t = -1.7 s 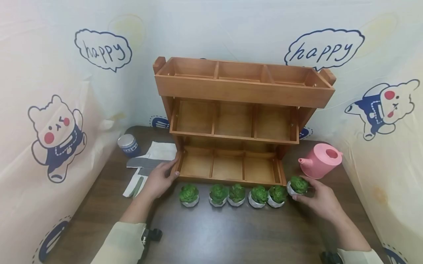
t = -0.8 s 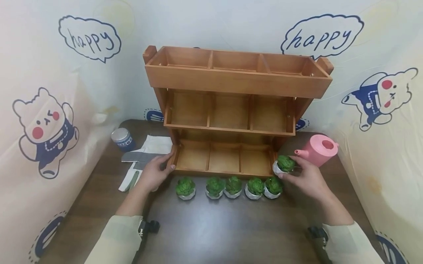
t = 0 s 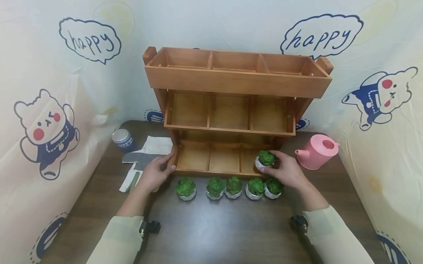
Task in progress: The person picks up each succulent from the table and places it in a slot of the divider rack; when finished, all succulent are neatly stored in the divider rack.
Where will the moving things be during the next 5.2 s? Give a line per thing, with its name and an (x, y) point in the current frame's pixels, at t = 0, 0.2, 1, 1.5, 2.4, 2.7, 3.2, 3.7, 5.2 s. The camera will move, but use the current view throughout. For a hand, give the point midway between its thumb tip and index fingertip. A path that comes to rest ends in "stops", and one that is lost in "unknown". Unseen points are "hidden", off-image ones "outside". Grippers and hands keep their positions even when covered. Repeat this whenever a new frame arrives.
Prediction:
green succulent in white pot: (265, 161) (260, 162) (252, 164) stops
right hand: (259, 161) (255, 162) (246, 165) (245, 166) (254, 164) (258, 166) (265, 173) (270, 180) (268, 189)

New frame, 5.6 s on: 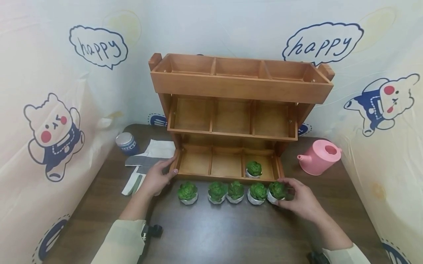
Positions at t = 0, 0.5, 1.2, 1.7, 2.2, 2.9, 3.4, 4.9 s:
green succulent in white pot: (276, 192) (277, 188) (274, 181) (268, 177) (259, 172) (249, 170) (241, 167) (223, 165)
right hand: (271, 192) (273, 187) (269, 181) (264, 176) (255, 172) (244, 169) (236, 166) (217, 163)

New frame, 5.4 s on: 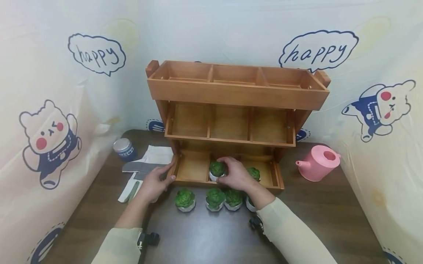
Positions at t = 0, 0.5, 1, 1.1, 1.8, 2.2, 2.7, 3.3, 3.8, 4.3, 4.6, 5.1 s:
right hand: (211, 171) (212, 172) (214, 171) (215, 171) (220, 172) (224, 175) (230, 179) (240, 184) (247, 187) (248, 192) (248, 195) (249, 198)

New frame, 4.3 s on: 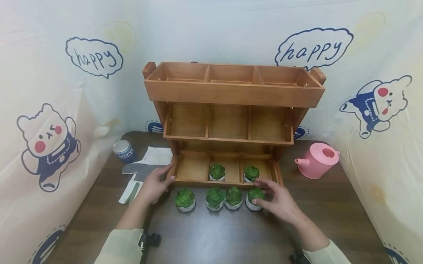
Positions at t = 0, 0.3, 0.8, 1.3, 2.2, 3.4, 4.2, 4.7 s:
green succulent in white pot: (255, 199) (256, 200) (256, 200) (255, 199) (251, 191) (235, 179) (220, 174) (213, 173)
right hand: (248, 191) (248, 194) (248, 197) (248, 196) (245, 187) (230, 176) (215, 171) (206, 170)

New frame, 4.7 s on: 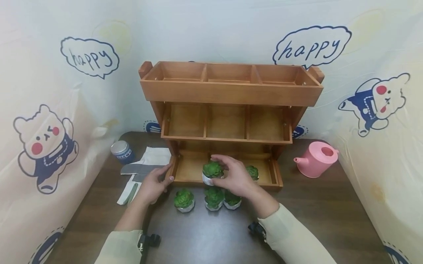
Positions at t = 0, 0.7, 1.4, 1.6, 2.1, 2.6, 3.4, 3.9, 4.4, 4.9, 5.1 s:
green succulent in white pot: (211, 173) (201, 171) (189, 169) (187, 169) (185, 168) (183, 170) stops
right hand: (205, 169) (194, 167) (181, 166) (179, 165) (177, 164) (174, 167) (176, 168) (181, 168) (189, 171) (193, 173) (195, 174)

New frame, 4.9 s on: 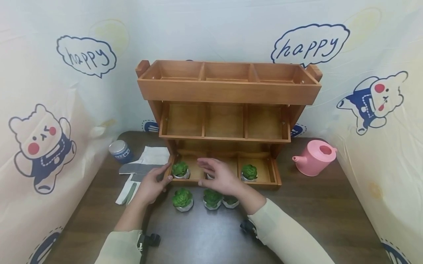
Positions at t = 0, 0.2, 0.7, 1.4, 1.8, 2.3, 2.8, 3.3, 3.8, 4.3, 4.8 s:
green succulent in white pot: (230, 201) (230, 201) (230, 201) (230, 201) (230, 201) (230, 201) (230, 201) (231, 199) (231, 200) (233, 198) (233, 193)
right hand: (192, 172) (193, 174) (201, 176) (212, 179) (216, 183) (220, 186) (225, 191) (224, 200) (225, 202) (226, 199) (227, 194)

